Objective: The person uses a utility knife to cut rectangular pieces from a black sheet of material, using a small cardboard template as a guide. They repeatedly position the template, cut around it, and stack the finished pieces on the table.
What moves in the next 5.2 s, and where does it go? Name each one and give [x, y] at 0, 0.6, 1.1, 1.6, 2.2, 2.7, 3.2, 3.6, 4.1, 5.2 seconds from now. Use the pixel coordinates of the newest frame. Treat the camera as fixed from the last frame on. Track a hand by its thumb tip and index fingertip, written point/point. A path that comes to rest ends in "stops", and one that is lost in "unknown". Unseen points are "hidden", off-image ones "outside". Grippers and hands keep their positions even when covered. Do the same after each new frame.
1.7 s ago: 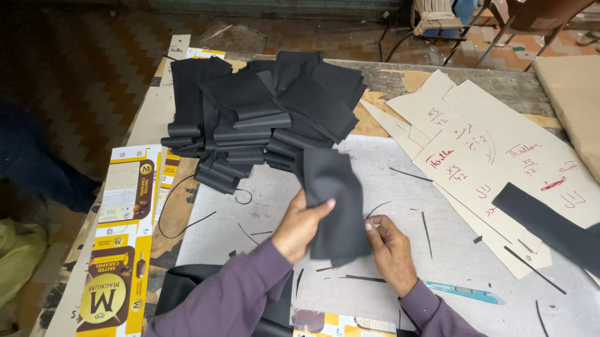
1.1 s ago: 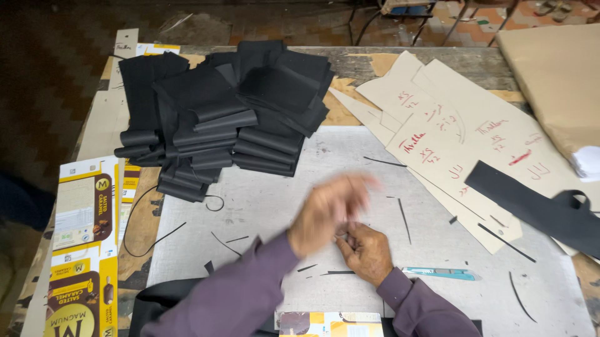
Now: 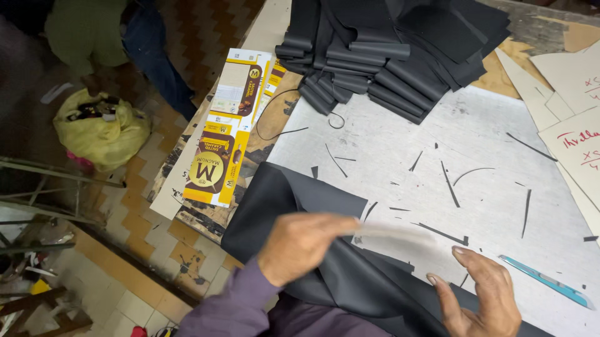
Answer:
small cardboard template: [398, 236] [226, 125] stops
large black sheet of material: [333, 262] [342, 265] [355, 274] [369, 273] outside outside outside outside outside outside
left hand: [329, 229]/[348, 220] [236, 160]/[224, 136] [270, 227]/[243, 208] [271, 224]/[258, 211] outside outside outside outside outside [303, 333]/[311, 322]
right hand: [429, 283]/[447, 262] outside/[451, 329] outside outside outside outside outside outside outside outside

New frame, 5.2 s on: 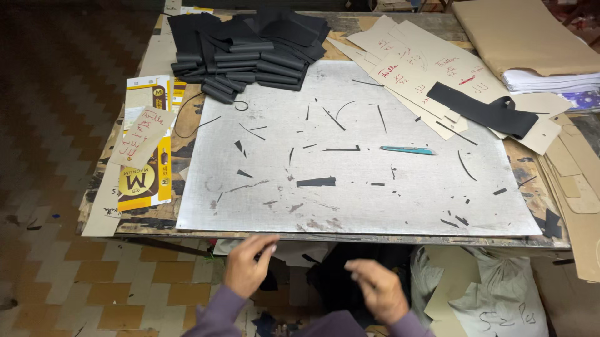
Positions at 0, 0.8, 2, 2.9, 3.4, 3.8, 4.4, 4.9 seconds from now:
teal utility knife: [409, 150] [409, 150] [409, 150] [409, 150] [409, 150] [438, 147] [497, 142] [497, 142]
wide black offcut scrap: [317, 182] [327, 213] hidden hidden hidden hidden hidden hidden
thin black offcut strip: [382, 118] [382, 118] [382, 118] [382, 118] [382, 118] [387, 122] [456, 158] hidden
left hand: [274, 249]/[277, 238] [312, 201]/[314, 200] [274, 156]/[273, 137] [324, 180]/[333, 150] [376, 113]/[377, 94] [390, 115]/[390, 114] [448, 233]/[448, 231] [456, 266]/[458, 276]
right hand: [359, 277]/[350, 266] [380, 123]/[385, 98] [288, 171]/[276, 143] [374, 173]/[366, 159] [424, 223]/[413, 209] [457, 148]/[454, 139] [450, 213]/[443, 196] [471, 224]/[477, 188]

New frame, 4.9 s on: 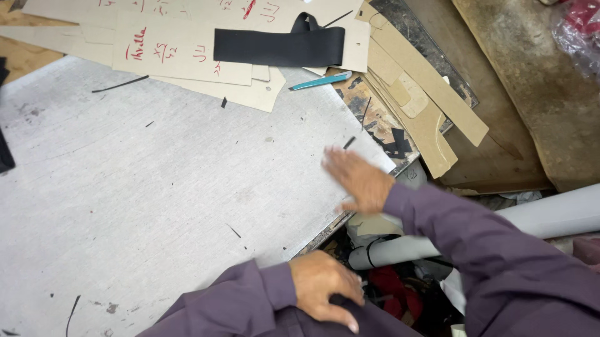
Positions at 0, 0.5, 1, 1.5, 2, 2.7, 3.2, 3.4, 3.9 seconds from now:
small cardboard template: outside outside outside outside outside outside [85, 69] [136, 74] hidden
left hand: [346, 316]/[353, 291] [315, 294]/[324, 273] outside/[29, 324] outside outside outside outside outside outside
right hand: [340, 209]/[327, 162] [360, 150]/[346, 145] [287, 226]/[280, 205] [26, 288]/outside outside outside [75, 69]/[84, 58] [100, 88]/[123, 70] outside

